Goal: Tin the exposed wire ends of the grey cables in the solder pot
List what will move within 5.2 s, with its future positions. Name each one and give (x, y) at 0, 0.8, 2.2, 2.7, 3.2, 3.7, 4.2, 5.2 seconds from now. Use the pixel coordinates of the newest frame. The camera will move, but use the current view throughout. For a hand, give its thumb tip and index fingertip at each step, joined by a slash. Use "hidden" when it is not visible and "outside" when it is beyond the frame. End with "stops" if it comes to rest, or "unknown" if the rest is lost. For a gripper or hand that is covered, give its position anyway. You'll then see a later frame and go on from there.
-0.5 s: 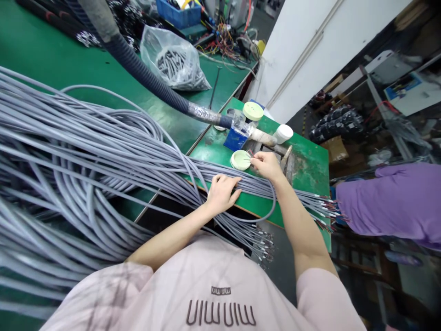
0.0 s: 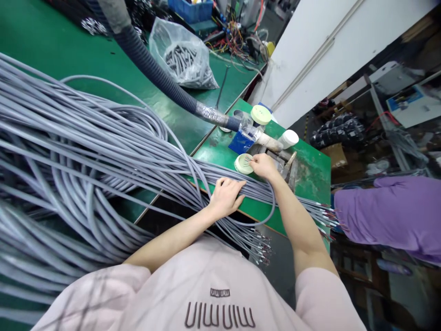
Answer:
grey cable with exposed wire ends: (265, 220) (280, 216) (269, 220) (269, 218) (278, 215) (278, 215) (273, 232) (269, 246)
left hand: (244, 196)/(246, 183) (246, 193)/(246, 179) (246, 192)/(247, 180) (246, 193)/(247, 180) (246, 192)/(247, 179) (246, 192)/(247, 179) (255, 198)/(254, 192) (268, 213)/(269, 209)
right hand: (251, 162)/(251, 166) (282, 164)/(285, 170) (255, 161)/(257, 167) (257, 160)/(256, 165) (280, 165)/(281, 171) (282, 165)/(281, 170) (269, 190)/(269, 199) (269, 219)/(270, 203)

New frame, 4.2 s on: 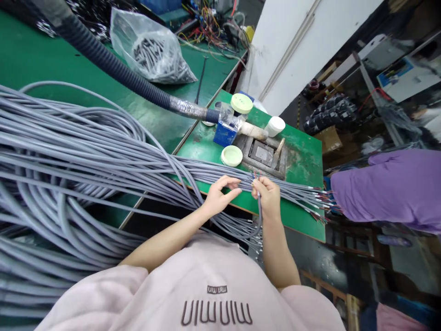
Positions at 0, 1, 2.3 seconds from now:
grey cable with exposed wire ends: (260, 221) (256, 235) (238, 243)
left hand: (240, 189)/(240, 183) (252, 202)/(255, 199) (251, 225)/(252, 229)
right hand: (254, 180)/(254, 189) (255, 208)/(257, 193) (301, 188)/(296, 199)

